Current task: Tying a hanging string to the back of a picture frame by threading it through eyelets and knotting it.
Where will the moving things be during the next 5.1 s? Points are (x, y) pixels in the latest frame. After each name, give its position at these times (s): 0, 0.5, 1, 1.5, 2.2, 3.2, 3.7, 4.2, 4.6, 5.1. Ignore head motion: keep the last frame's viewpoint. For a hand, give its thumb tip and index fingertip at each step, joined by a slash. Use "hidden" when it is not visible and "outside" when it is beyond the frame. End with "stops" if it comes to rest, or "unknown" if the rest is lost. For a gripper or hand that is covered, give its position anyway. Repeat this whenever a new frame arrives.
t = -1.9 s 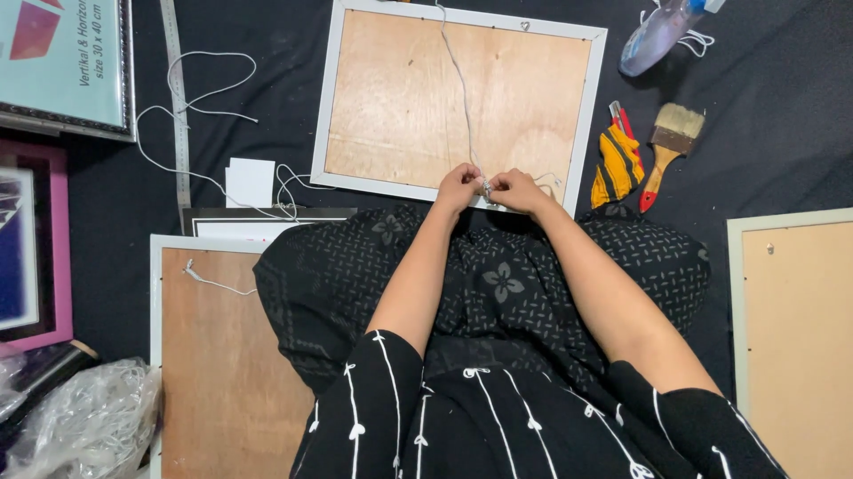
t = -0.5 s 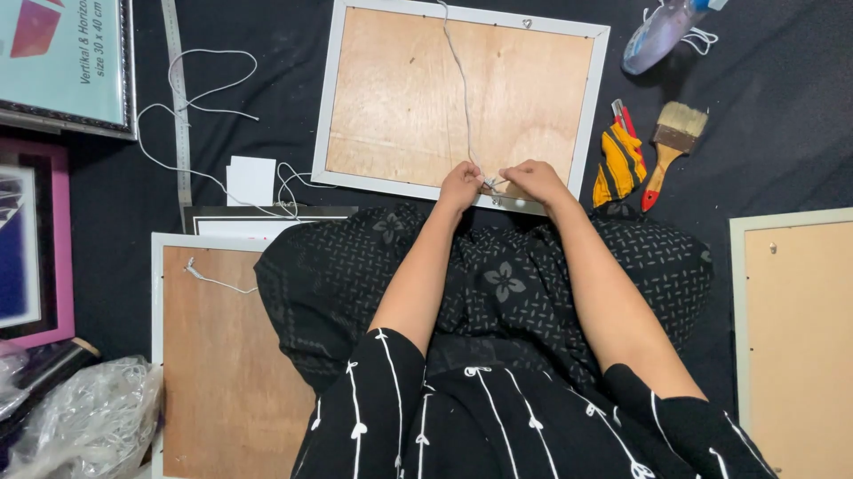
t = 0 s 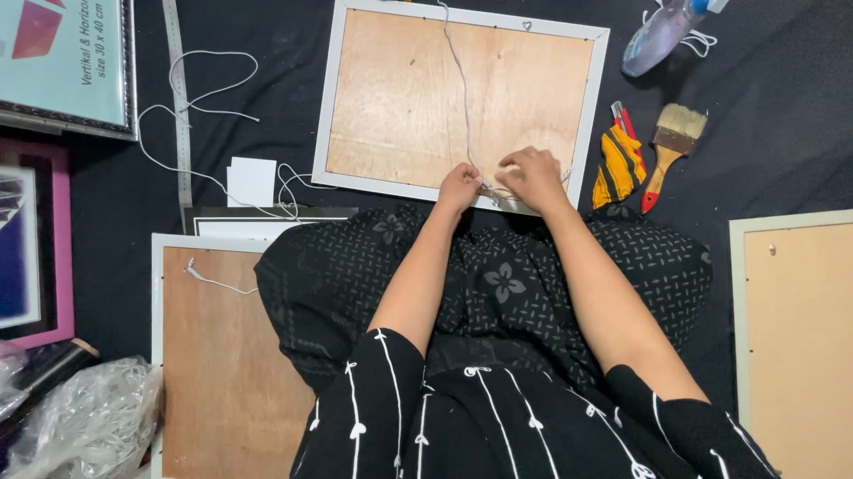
right hand: (499, 177)/(503, 166) (496, 190)/(498, 185) (495, 187)/(499, 180) (493, 190)/(495, 186) (487, 209)/(491, 198) (491, 194)/(496, 195) (495, 184)/(508, 200) (527, 162)/(537, 161) (496, 191)/(497, 188) (495, 187)/(498, 182)

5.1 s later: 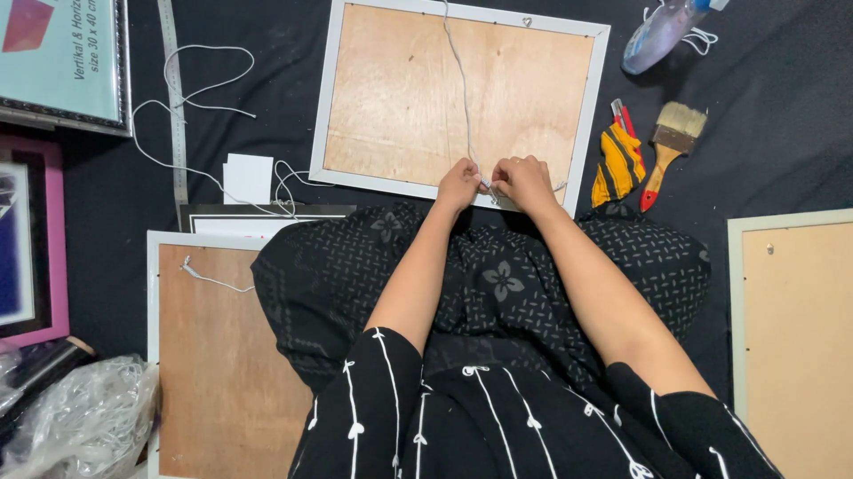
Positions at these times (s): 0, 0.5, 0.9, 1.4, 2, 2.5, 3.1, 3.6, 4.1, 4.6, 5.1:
right hand: (496, 186)/(499, 180) (495, 186)/(496, 182) (493, 187)/(493, 184) (488, 202)/(492, 192) (492, 191)/(499, 186) (498, 183)/(503, 189) (496, 189)/(500, 185) (498, 187)/(501, 179) (495, 187)/(496, 185) (495, 193)/(491, 192) (491, 197)/(497, 190)

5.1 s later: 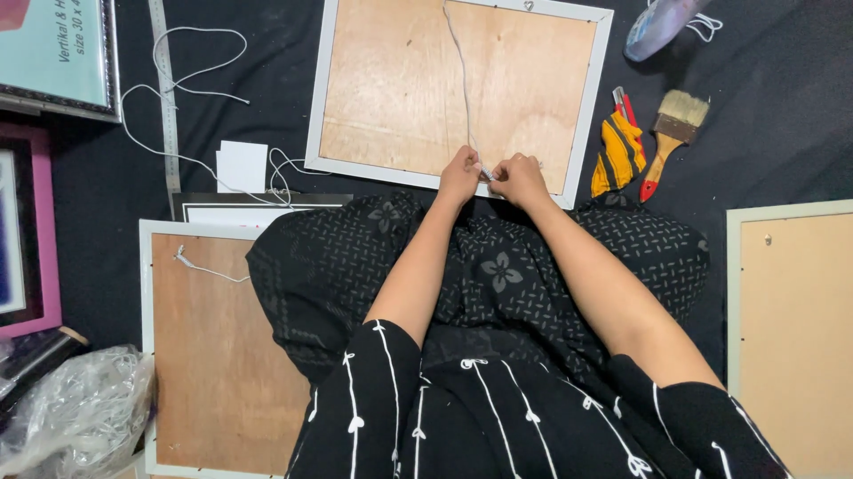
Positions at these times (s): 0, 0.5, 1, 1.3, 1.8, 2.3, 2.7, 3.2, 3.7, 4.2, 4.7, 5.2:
right hand: (491, 190)/(497, 183) (491, 181)/(497, 185) (520, 159)/(533, 176) (494, 181)/(499, 174) (499, 180)/(504, 175) (496, 182)/(495, 179) (488, 194)/(491, 184) (496, 186)/(500, 186) (503, 176)/(504, 185) (509, 171)/(526, 176) (500, 183)/(501, 180) (497, 181)/(499, 179)

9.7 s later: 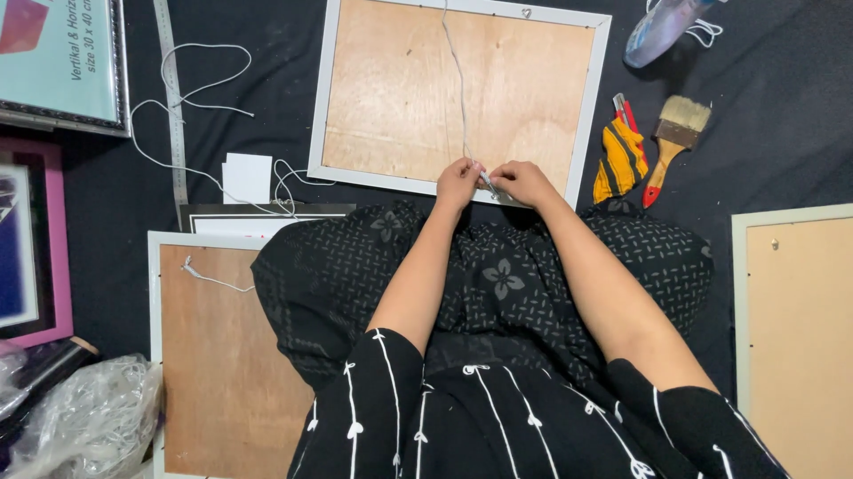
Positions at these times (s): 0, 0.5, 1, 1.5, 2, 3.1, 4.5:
right hand: (493, 183)/(492, 181) (486, 203)/(493, 189) (492, 187)/(497, 184) (503, 182)/(510, 184) (498, 191)/(497, 184) (494, 185)/(498, 178) (487, 196)/(493, 188)

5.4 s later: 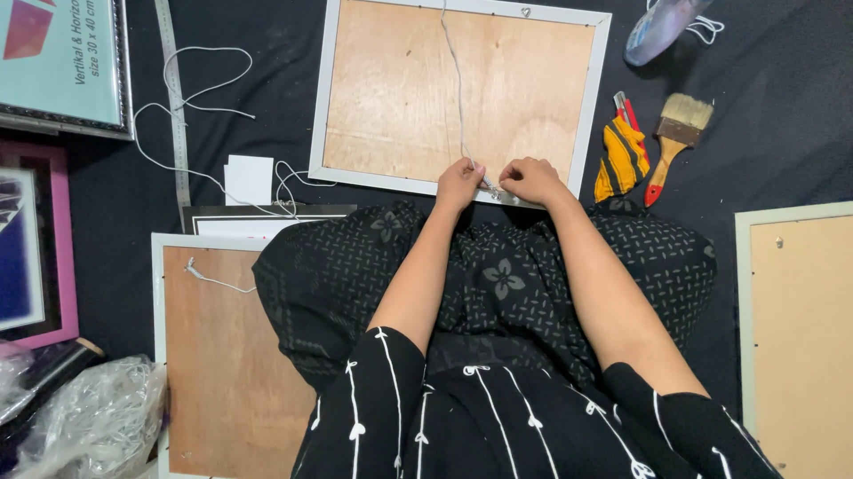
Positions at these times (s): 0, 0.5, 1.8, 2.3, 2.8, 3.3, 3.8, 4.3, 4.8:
left hand: (484, 169)/(483, 175) (482, 170)/(482, 176) (484, 170)/(483, 173) (485, 170)/(483, 175) (484, 168)/(482, 176) (484, 169)/(483, 176) (493, 187)/(486, 176) (488, 189)/(482, 177) (486, 190)/(481, 177)
right hand: (504, 186)/(504, 182) (496, 190)/(498, 186) (493, 187)/(497, 186) (487, 205)/(493, 187) (495, 194)/(500, 190) (498, 185)/(504, 185) (498, 186)/(499, 183) (509, 169)/(505, 168) (494, 189)/(496, 184)

